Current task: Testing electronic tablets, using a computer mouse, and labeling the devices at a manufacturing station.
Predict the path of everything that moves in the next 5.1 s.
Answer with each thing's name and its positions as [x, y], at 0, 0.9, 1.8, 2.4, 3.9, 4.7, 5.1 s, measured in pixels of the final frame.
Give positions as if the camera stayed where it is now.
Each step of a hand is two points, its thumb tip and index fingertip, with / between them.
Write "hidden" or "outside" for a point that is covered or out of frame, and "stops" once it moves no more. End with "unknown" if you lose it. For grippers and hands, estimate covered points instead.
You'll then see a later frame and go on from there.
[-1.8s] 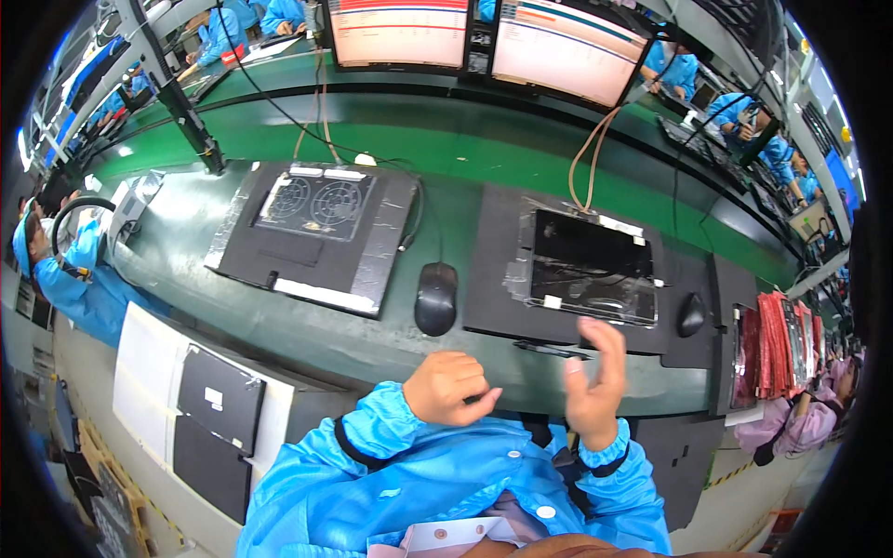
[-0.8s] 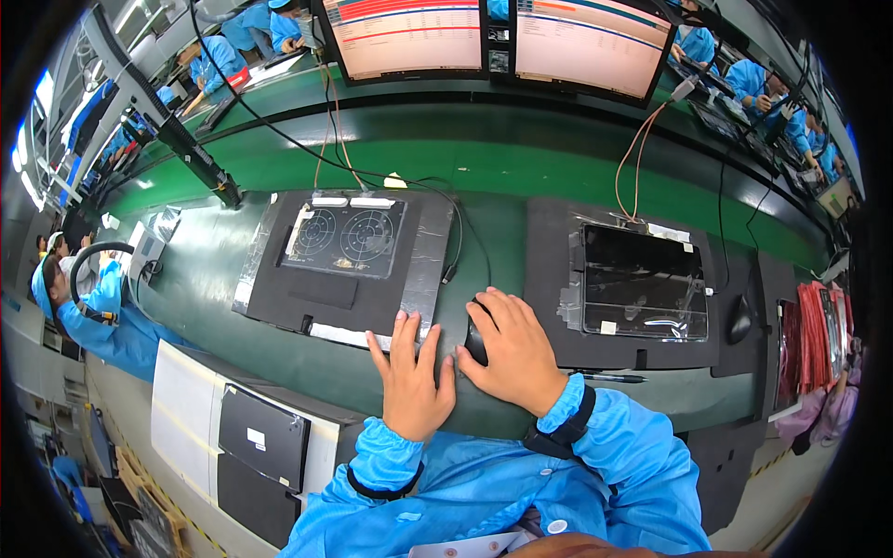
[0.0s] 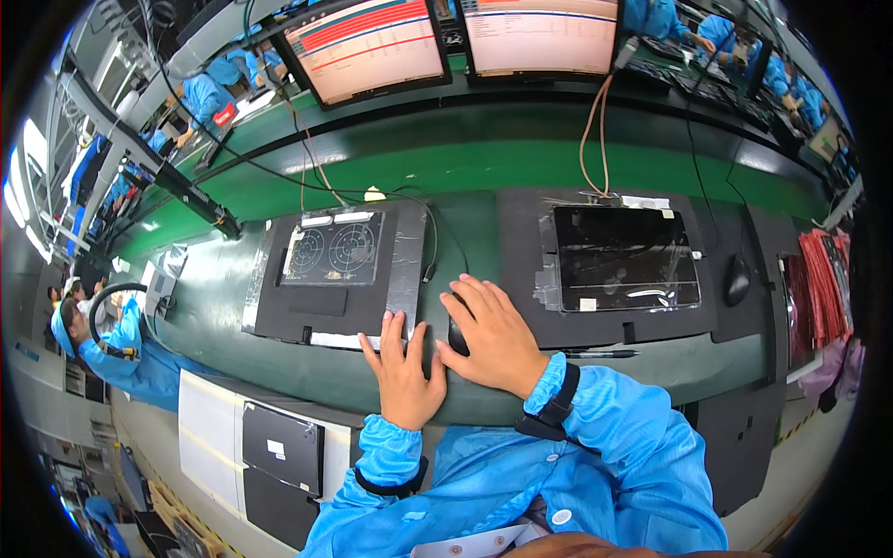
black tablet in protective film: [627, 258] [627, 258] [627, 258] [636, 256] [482, 381] [273, 508] [281, 513]
black pen: [600, 354] [600, 354] [600, 354] [600, 354] [556, 441] [586, 356] [587, 357]
black cable with white plug: [698, 255] [698, 255] [696, 255] [717, 248] hidden hidden [713, 294]
left hand: [435, 355]/[423, 327] [582, 401]/[577, 401] [628, 307]/[633, 259] [639, 309]/[649, 248] [474, 412]/[482, 390] [254, 519]/[259, 510] [277, 513]/[243, 520]
right hand: [446, 343]/[450, 297] [656, 359]/[659, 351] [698, 266]/[695, 248] [714, 257]/[717, 245] [520, 433]/[515, 417] [605, 362]/[613, 345] [729, 296]/[745, 276]

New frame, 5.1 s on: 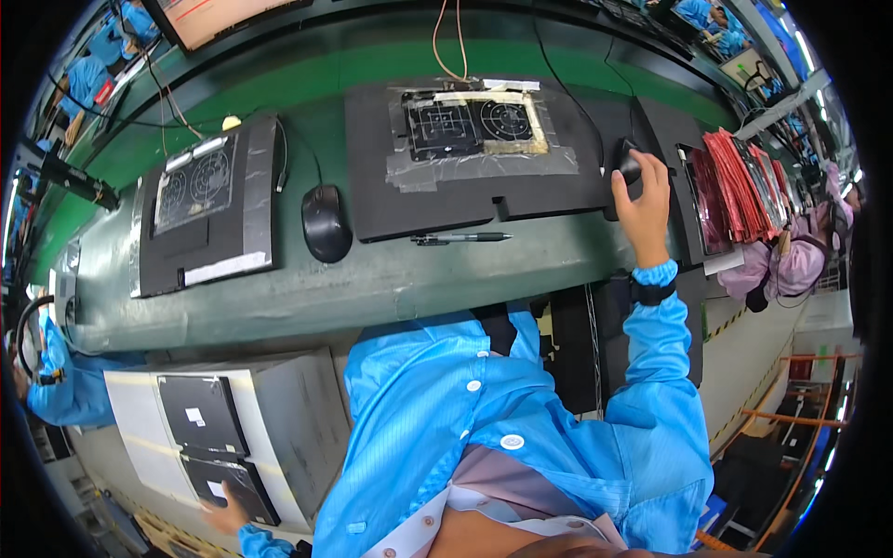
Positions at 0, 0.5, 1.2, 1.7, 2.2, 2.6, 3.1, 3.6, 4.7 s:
black tablet in protective film: [230, 488] [210, 480] [165, 460] hidden hidden hidden hidden hidden [178, 495]
black tablet in protective film: [702, 199] [702, 199] [702, 199] [702, 199] [702, 199] [704, 200] [717, 193] [462, 189] [366, 215]
black foam tray: [216, 453] [193, 448] [144, 433] [138, 409] stops
black cable with white plug: [603, 172] [603, 172] [603, 172] [603, 172] [603, 172] [603, 172] [603, 172] [603, 172] [508, 219]
left hand: [227, 490]/[203, 510] [236, 449]/[204, 445] [180, 433]/[155, 428] [158, 421]/[140, 423] [328, 429]/[336, 409] [417, 387]/[422, 377] [457, 380]/[461, 365] [439, 252]/[445, 221] [347, 291]/[359, 247]
right hand: [621, 172]/[637, 153] [624, 152]/[641, 141] [625, 157]/[636, 145] [623, 154]/[636, 143] [677, 229]/[710, 223] [682, 230]/[709, 225] [714, 229]/[723, 213] [579, 230]/[591, 222] [537, 221]/[529, 198]

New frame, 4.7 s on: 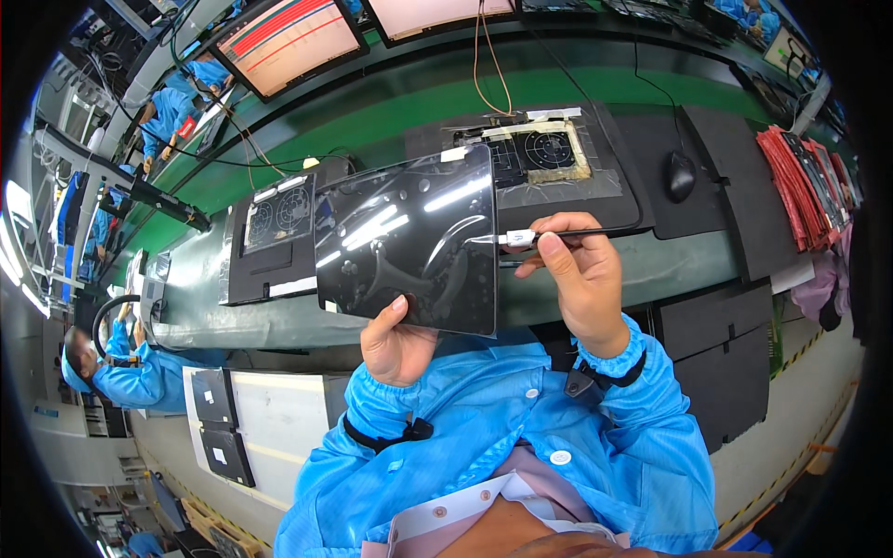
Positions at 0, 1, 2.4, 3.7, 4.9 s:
black tablet in protective film: [407, 240] [435, 237] [534, 166] stops
black foam tray: [739, 188] [739, 188] [739, 188] [743, 187] [297, 295]
black cable with white plug: [519, 239] [556, 229] [617, 154] stops
left hand: [397, 302]/[408, 268] [462, 288]/[472, 263] [506, 225]/[478, 176] [503, 312]/[508, 289] [456, 442]/[430, 355]
right hand: [546, 239]/[541, 219] [541, 249]/[526, 231] [610, 203]/[618, 167] [744, 292]/[764, 258] [639, 345]/[641, 278]

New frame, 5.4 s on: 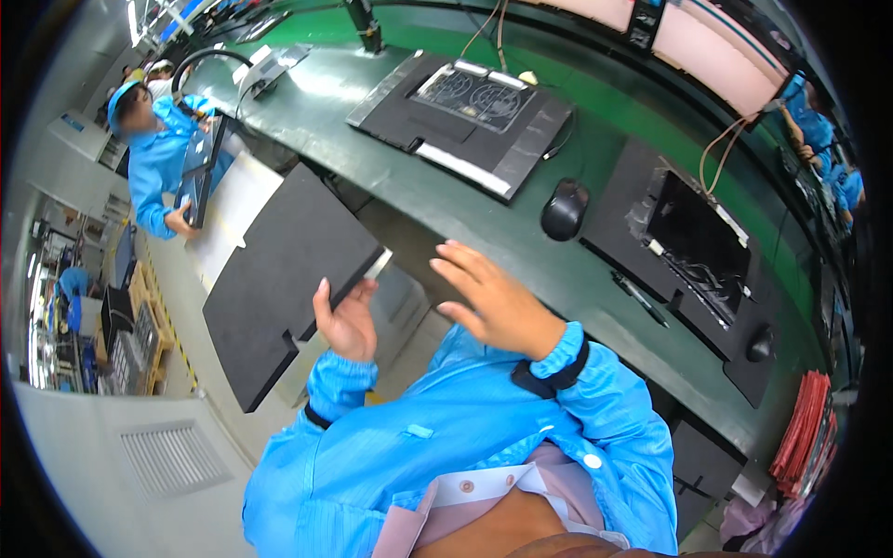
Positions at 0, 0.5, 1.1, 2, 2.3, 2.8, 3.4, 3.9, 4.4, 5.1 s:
black tablet in protective film: hidden hidden hidden [825, 301] [825, 301] [821, 297] [819, 303] [785, 405] [755, 431] [791, 400]
black tablet in protective film: hidden hidden hidden hidden [825, 261] [818, 261] [816, 274] [803, 332] [790, 349] [798, 342]
black foam tray: [290, 279] [309, 294] [318, 293] [321, 273] stops
black foam tray: [835, 268] [835, 268] [835, 268] [835, 268] [835, 268] [820, 256] [817, 279] [797, 369] [772, 390] [784, 381]
left hand: [321, 284]/[347, 269] [392, 281]/[362, 249] [381, 275]/[372, 255] [438, 291]/[441, 278] [503, 325]/[501, 316] [514, 311]/[510, 305] [513, 308]/[509, 301] [504, 312]/[502, 304] [532, 339]/[529, 328] [623, 404]/[663, 321]
right hand: [447, 305]/[435, 264] [557, 317]/[557, 304] [565, 319]/[567, 310] [761, 352]/[764, 343] [816, 308]/[804, 317] [808, 288]/[802, 298] [813, 321]/[806, 319] [794, 456]/[793, 450] [767, 459]/[753, 468] [778, 484]/[783, 464]

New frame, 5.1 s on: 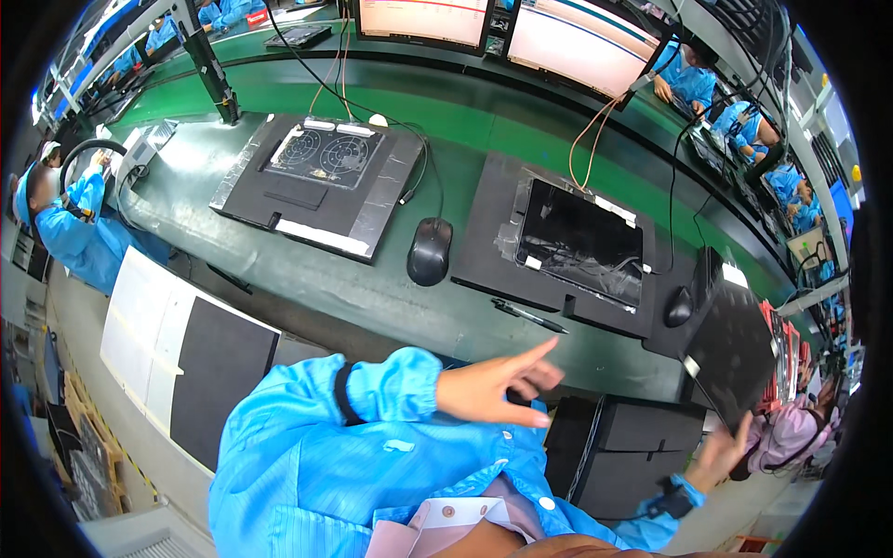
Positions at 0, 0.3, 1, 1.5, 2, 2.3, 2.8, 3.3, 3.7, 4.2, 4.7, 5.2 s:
black tablet in protective film: [730, 345] [432, 240] [296, 206] [295, 214] [291, 209] [292, 211] [294, 213] [304, 212] [311, 165] [316, 164] [324, 169] [327, 171]
black cable with black plug: [406, 197] [406, 197] [406, 197] [408, 198] [366, 195] [358, 206] [365, 217] [378, 215] hidden hidden hidden hidden
left hand: [538, 425]/[557, 334] [458, 303]/[466, 271] [292, 231]/[299, 214] [284, 241]/[289, 218] [273, 243]/[287, 217] [278, 242]/[290, 217] [286, 244]/[295, 215] [295, 234]/[309, 217] [315, 173]/[329, 171] [301, 226]/[306, 230] [291, 208]/[273, 165] [288, 211]/[270, 164]
right hand: [750, 418]/[746, 399] [542, 302]/[526, 279] [417, 246]/[436, 220] [420, 197]/[416, 179] [378, 210]/[375, 191] [370, 217]/[368, 200] [373, 226]/[374, 215] [377, 230]/[380, 210] [360, 219]/[355, 188] [362, 220]/[359, 192] [364, 226]/[361, 199] [361, 241]/[361, 217]

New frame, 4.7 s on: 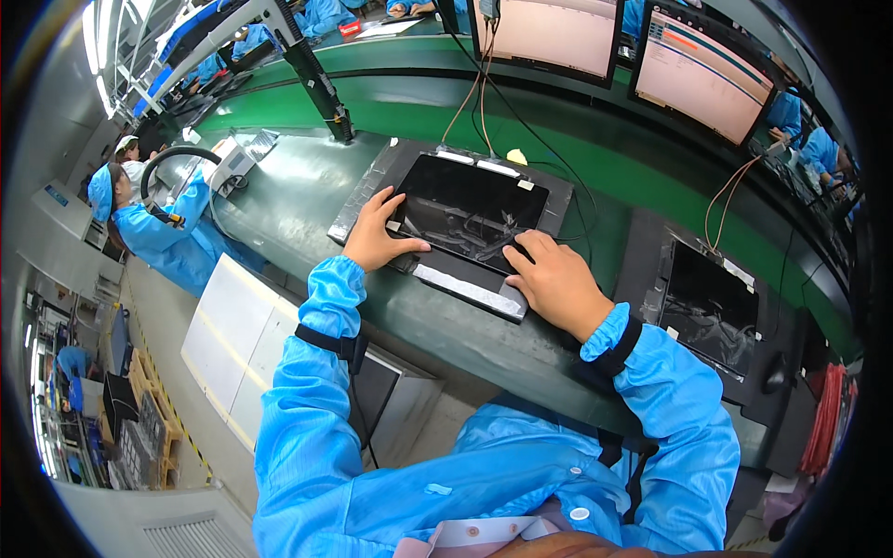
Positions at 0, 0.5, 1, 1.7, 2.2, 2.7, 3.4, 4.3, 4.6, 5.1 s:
left hand: [424, 248]/[401, 197] [419, 249]/[399, 196] [528, 360]/[526, 359] [613, 394]/[612, 393] [611, 393]/[601, 394] stops
right hand: [513, 282]/[512, 253] [513, 301]/[515, 276] unknown

